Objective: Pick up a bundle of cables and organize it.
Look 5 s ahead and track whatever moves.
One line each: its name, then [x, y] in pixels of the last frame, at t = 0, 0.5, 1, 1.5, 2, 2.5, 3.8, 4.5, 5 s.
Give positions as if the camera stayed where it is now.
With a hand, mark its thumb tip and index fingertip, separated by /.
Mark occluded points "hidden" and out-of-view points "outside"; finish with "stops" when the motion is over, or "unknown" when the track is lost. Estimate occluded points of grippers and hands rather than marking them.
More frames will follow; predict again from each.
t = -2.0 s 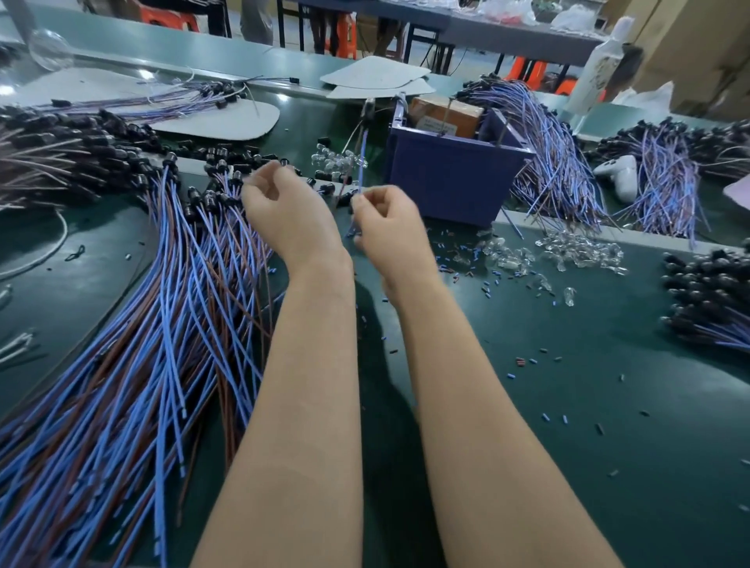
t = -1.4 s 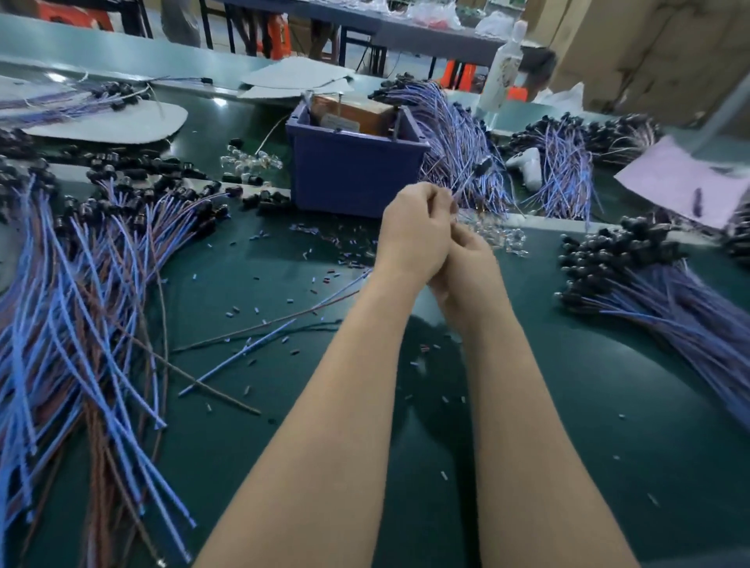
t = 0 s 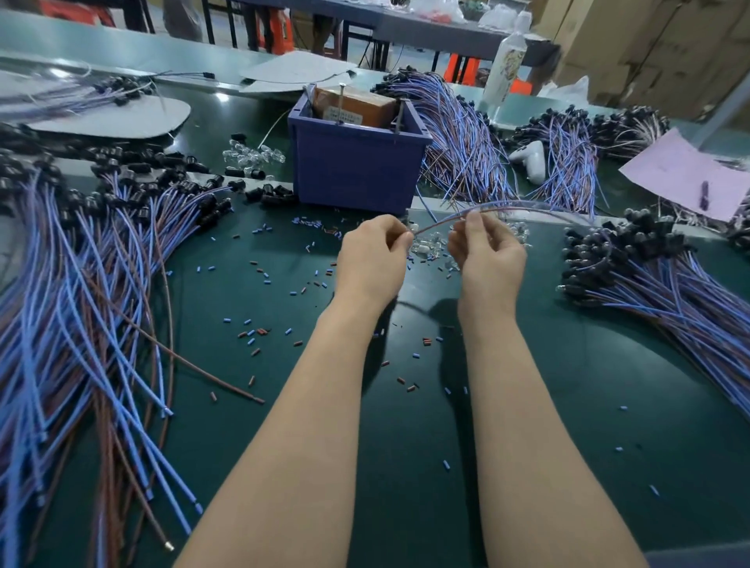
blue and brown cable with black lamp socket: [498, 207] [542, 189] [539, 229] [492, 244] [511, 253] [455, 251] [399, 254] [397, 254] [419, 206]
left hand: [404, 231]/[408, 236] [422, 231]/[427, 243] [420, 227]/[421, 229] [378, 198]/[391, 200] [318, 209]/[328, 207] [381, 203]/[398, 212] [364, 215]/[372, 218] [372, 218]/[380, 223] [415, 166]/[432, 173]
right hand: [472, 213]/[469, 216] [474, 219]/[472, 224] [463, 220]/[466, 222] [420, 222]/[421, 223] [446, 226]/[446, 231] [400, 224]/[391, 238] [420, 232]/[416, 230] [402, 234]/[396, 228] [402, 230]/[387, 228]

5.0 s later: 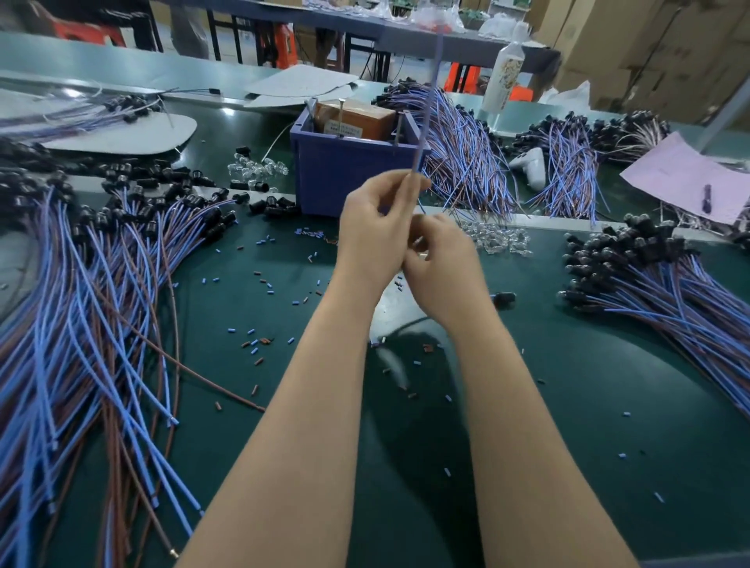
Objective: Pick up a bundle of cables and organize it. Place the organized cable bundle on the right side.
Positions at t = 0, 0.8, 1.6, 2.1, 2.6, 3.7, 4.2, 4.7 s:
blue and brown cable with black lamp socket: [417, 217] [744, 339] hidden hidden hidden hidden hidden hidden
blue and brown cable with black lamp socket: hidden hidden hidden hidden hidden [253, 249] [361, 201] [472, 228]
left hand: [412, 178]/[429, 184] [678, 289]/[697, 302] [443, 179]/[463, 184] [107, 206]/[118, 189] [110, 212]/[114, 194] [245, 217]/[254, 226] [344, 195]/[355, 221] [433, 234]/[435, 241]
right hand: [401, 240]/[387, 238] outside [496, 231]/[495, 217] [171, 247]/[159, 235] [198, 242]/[194, 246] [260, 219]/[250, 229] [453, 152]/[429, 159] [492, 212]/[483, 220]

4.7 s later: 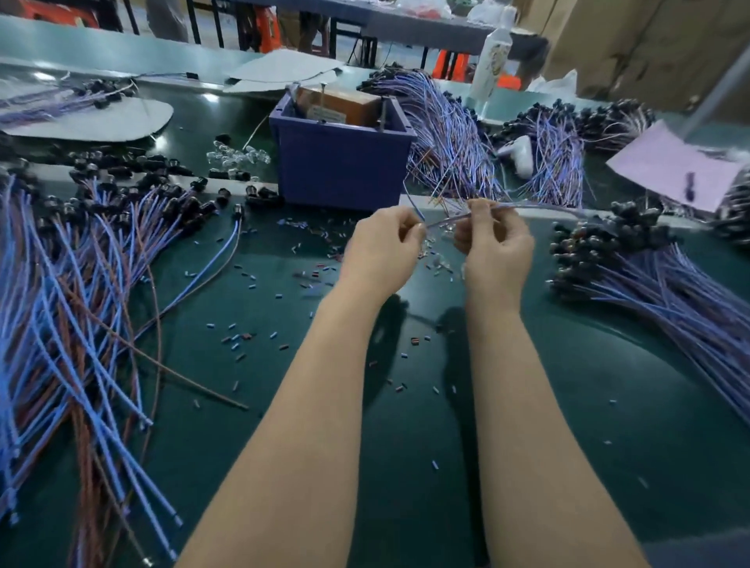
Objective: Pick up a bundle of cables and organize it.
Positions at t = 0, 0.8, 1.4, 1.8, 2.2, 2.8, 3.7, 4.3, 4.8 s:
blue and brown cable with black lamp socket: [459, 217] [528, 223] [542, 233] [548, 277] [500, 288] [398, 242] [390, 257] stops
left hand: [420, 223]/[422, 230] [386, 233]/[393, 239] [403, 231]/[412, 228] [379, 226]/[377, 215] [390, 206]/[403, 214] [369, 209]/[379, 212] [364, 222]/[375, 229] [370, 224]/[378, 230] [371, 223]/[380, 229]
right hand: [479, 200]/[471, 209] [456, 216]/[454, 219] [448, 221]/[447, 226] [444, 219]/[448, 223] [401, 225]/[385, 231] [392, 239]/[381, 239] [404, 244]/[401, 219] [396, 252]/[389, 235] [393, 246]/[389, 235]

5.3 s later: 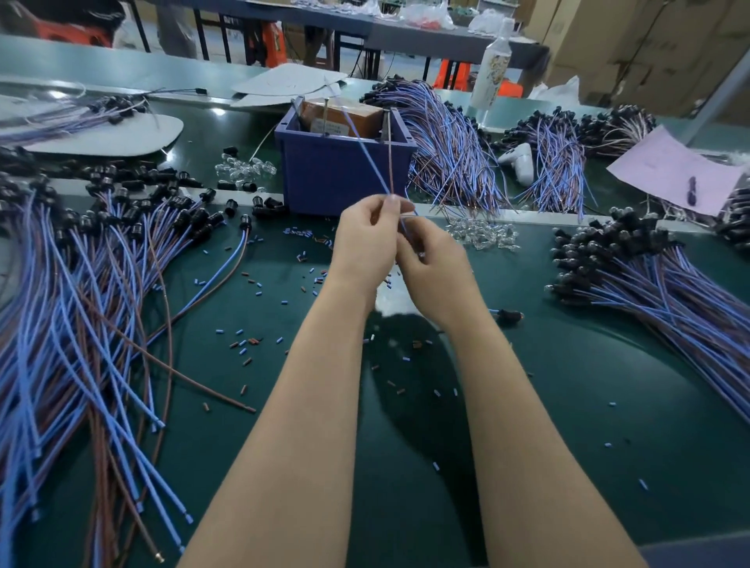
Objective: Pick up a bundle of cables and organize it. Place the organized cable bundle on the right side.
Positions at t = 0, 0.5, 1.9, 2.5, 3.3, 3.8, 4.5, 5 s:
blue and brown cable with black lamp socket: [404, 234] [705, 213] hidden hidden hidden hidden hidden hidden
blue and brown cable with black lamp socket: [173, 319] [173, 319] hidden [223, 281] [228, 280] [341, 226] [465, 229] [509, 221]
left hand: [391, 200]/[414, 209] [638, 209]/[643, 275] [207, 205]/[207, 188] [138, 205]/[132, 183] [157, 207]/[146, 183] [325, 180]/[341, 194] [370, 238]/[376, 244] [382, 242]/[383, 249]
right hand: [394, 233]/[384, 241] [738, 193]/[713, 217] [253, 241]/[243, 240] [243, 263]/[247, 265] [226, 259]/[231, 275] [390, 159]/[397, 161] [487, 221]/[476, 227] [462, 223]/[460, 229]

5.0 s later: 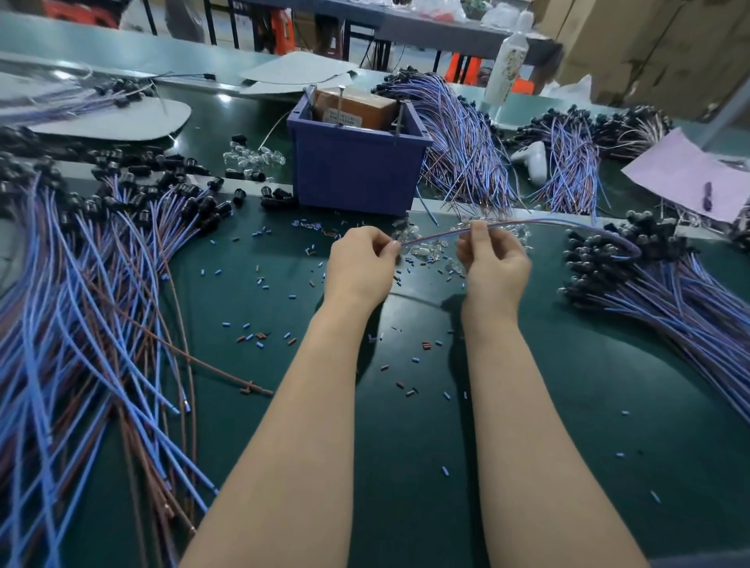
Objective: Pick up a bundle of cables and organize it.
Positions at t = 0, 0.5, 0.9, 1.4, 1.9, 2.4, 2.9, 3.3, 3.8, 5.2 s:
blue and brown cable with black lamp socket: [527, 221] [537, 233] [467, 236] [392, 244] [411, 246] [401, 247] [401, 244] [401, 244] [397, 240] [661, 163]
left hand: [393, 238]/[394, 246] [364, 230]/[376, 219] [415, 213]/[427, 221] [357, 203]/[370, 218] [394, 227]/[409, 232] [366, 215]/[382, 221] [368, 212]/[383, 211] [366, 209]/[380, 209] [366, 209]/[381, 209] [541, 151]/[521, 217]
right hand: [477, 221]/[475, 228] [506, 227]/[506, 234] [424, 225]/[423, 223] [393, 240]/[388, 237] [416, 233]/[408, 239] [423, 228]/[419, 222] [417, 228]/[410, 219] [423, 229]/[417, 223] [412, 228]/[404, 220] [627, 148]/[590, 177]

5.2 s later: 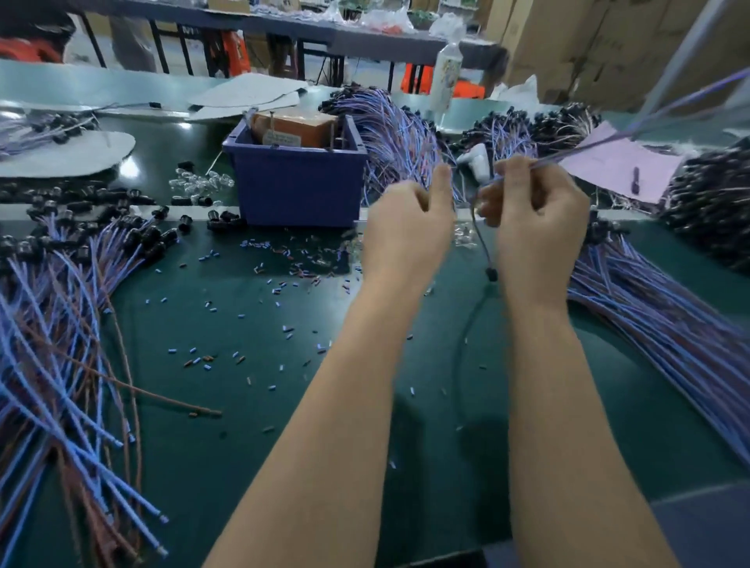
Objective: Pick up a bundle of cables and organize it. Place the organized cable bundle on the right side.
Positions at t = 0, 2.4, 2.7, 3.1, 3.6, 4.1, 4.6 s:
blue and brown cable with black lamp socket: hidden hidden [139, 269] [294, 269] [407, 235] [412, 234] [444, 227]
right hand: [516, 151]/[490, 179] [125, 275]/[129, 296] [147, 208]/[138, 223] [311, 203]/[301, 215] [451, 210]/[439, 214] [432, 216]/[426, 230] [416, 226]/[410, 236]

